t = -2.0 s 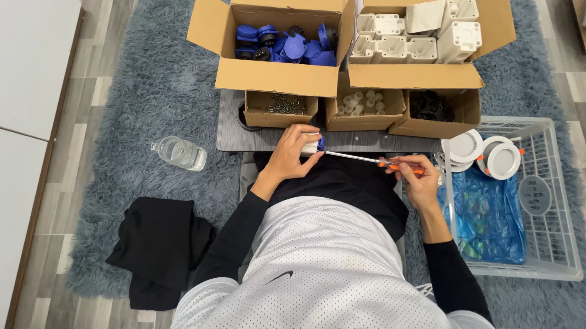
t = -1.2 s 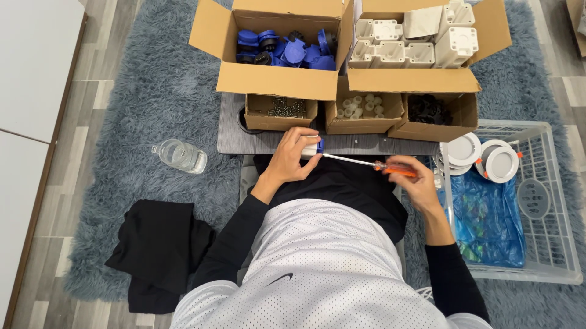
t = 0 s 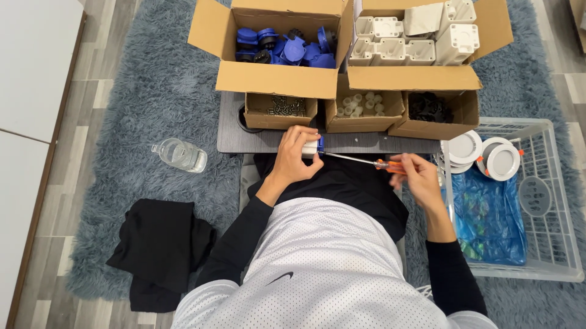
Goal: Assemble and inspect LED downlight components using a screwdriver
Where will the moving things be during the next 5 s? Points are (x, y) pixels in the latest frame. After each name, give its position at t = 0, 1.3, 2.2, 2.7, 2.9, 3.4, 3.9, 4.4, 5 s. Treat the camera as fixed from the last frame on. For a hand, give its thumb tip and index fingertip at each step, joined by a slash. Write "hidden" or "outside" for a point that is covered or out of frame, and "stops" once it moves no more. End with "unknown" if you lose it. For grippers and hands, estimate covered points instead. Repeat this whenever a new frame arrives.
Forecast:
orange-handled screwdriver: (375, 164) (379, 159) (379, 159) (380, 158) (381, 156) (381, 157) (382, 157) (387, 153) (387, 153)
left hand: (316, 155)/(319, 139) (319, 154)/(320, 138) (320, 154)/(320, 138) (319, 154)/(320, 137) (320, 154)/(320, 137) (321, 152)/(320, 136) (322, 152)/(320, 135) (326, 144)/(329, 140) (321, 151)/(321, 133)
right hand: (404, 153)/(393, 156) (399, 159)/(402, 149) (404, 154)/(401, 147) (407, 151)/(401, 148) (402, 160)/(406, 145) (405, 158)/(406, 150) (410, 153)/(404, 150) (419, 154)/(412, 150) (423, 155)/(415, 148)

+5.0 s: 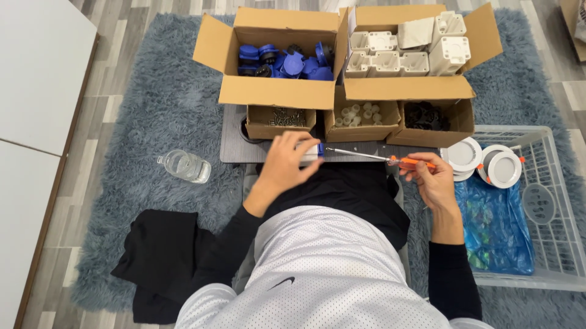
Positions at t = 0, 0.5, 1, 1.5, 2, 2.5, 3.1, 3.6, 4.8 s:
orange-handled screwdriver: (385, 159) (384, 156) (379, 160) (375, 162) stops
left hand: (319, 158)/(319, 141) (322, 164)/(320, 141) (325, 165)/(321, 154) (322, 159)/(319, 155) (321, 155)/(319, 150) stops
right hand: (420, 160)/(412, 154) (418, 158)/(411, 152) (412, 158)/(406, 154) (404, 160)/(398, 155) (394, 166)/(396, 155) (394, 166)/(399, 153) (392, 170)/(396, 155) (389, 169)/(393, 156) (404, 157)/(394, 155)

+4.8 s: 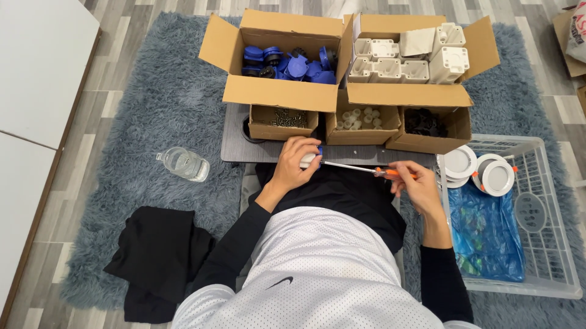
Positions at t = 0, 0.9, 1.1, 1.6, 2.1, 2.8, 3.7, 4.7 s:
orange-handled screwdriver: (373, 171) (373, 171) (375, 168) (379, 170) (385, 165) (382, 164) (377, 168) (373, 169)
left hand: (322, 156)/(319, 153) (319, 163)/(320, 154) (318, 164)/(320, 153) (319, 164)/(320, 153) (311, 143)/(314, 142) (315, 166)/(318, 141) (322, 163)/(319, 155) (322, 160)/(321, 155)
right hand: (401, 164)/(392, 162) (403, 163)/(393, 165) (396, 171)/(398, 161) (401, 172)/(401, 167) (412, 169)/(410, 164) (413, 167)/(408, 160) (407, 166)/(402, 163) (392, 178)/(393, 168)

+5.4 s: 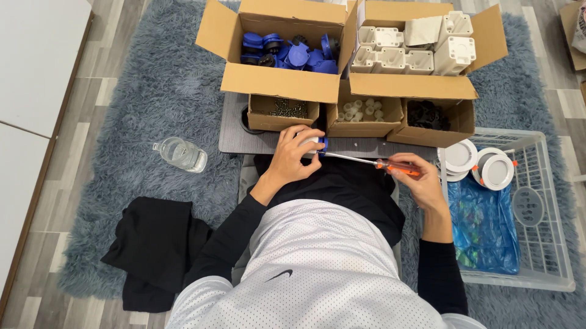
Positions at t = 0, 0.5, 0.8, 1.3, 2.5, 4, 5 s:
left hand: (318, 155)/(323, 148) (318, 155)/(323, 148) (318, 155)/(325, 148) (325, 152)/(325, 145) (323, 158)/(324, 133) (323, 157)/(323, 150) (318, 157)/(325, 151)
right hand: (391, 172)/(394, 161) (393, 167)/(395, 154) (398, 162)/(397, 154) (408, 164)/(407, 160) (411, 162)/(408, 155) (404, 160)/(396, 159) (390, 171)/(395, 159)

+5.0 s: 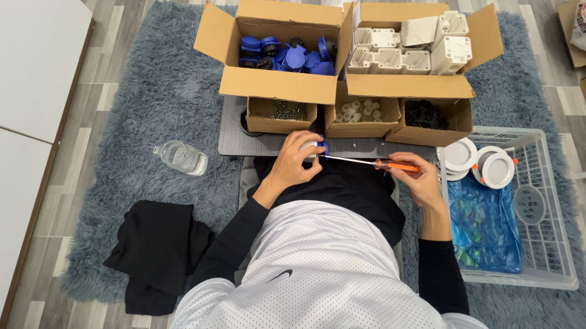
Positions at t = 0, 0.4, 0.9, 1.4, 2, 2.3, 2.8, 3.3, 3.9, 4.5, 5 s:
orange-handled screwdriver: (374, 164) (373, 163) (372, 166) (379, 164) (371, 169) (352, 177) (335, 180) (339, 177) (339, 178) (345, 174) (345, 174)
blue and black socket cap: (323, 149) (323, 148) (324, 148) (322, 149) (323, 146) (323, 146) (322, 150) (325, 152) (312, 146) (333, 178) (337, 180)
left hand: (317, 157)/(324, 151) (316, 159)/(323, 151) (317, 158)/(324, 150) (324, 154)/(326, 145) (302, 127)/(304, 126) (290, 116)/(286, 114) (314, 165)/(327, 145) (317, 168)/(333, 150) (307, 160)/(320, 142) (336, 192)/(338, 170) (344, 193)/(342, 173)
right hand: (390, 169)/(394, 157) (395, 165)/(396, 156) (396, 162)/(392, 161) (406, 164)/(401, 160) (400, 166)/(393, 165) (375, 173)/(370, 171) (350, 190)/(349, 179) (355, 185)/(353, 177) (354, 184)/(352, 177) (355, 173)/(355, 159) (351, 167)/(347, 164)

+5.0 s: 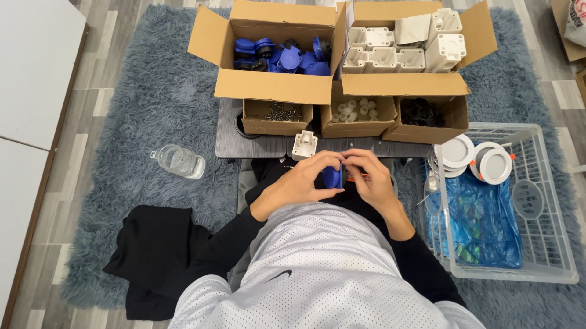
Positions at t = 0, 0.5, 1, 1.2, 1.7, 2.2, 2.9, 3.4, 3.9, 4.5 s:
orange-handled screwdriver: (347, 177) (347, 177) (347, 177) (347, 177) (328, 171) (337, 177) (328, 174) (327, 183) (319, 189) (315, 185)
blue and black socket cap: (332, 177) (334, 170) (279, 150) (273, 149) (278, 148) (275, 154) (271, 158) (272, 161) (266, 161) (261, 161)
thin black rubber gasket: (343, 174) (357, 163) (450, 99) hidden hidden hidden hidden hidden hidden hidden
left hand: (341, 190)/(338, 170) (339, 179)/(335, 162) (283, 151)/(272, 141) (266, 144)/(267, 138) (268, 144)/(275, 136) (261, 145)/(279, 142) (286, 152)/(284, 151) (287, 150)/(284, 160) (281, 147)/(279, 161) (274, 146)/(273, 161)
right hand: (346, 164)/(343, 161) (374, 151)/(370, 153) (474, 98)/(471, 97) (434, 118)/(426, 116) (341, 182)/(339, 172) (355, 193)/(350, 180) (347, 188)/(345, 178) (347, 193)/(339, 187) (333, 202)/(328, 194) (328, 197)/(327, 185)

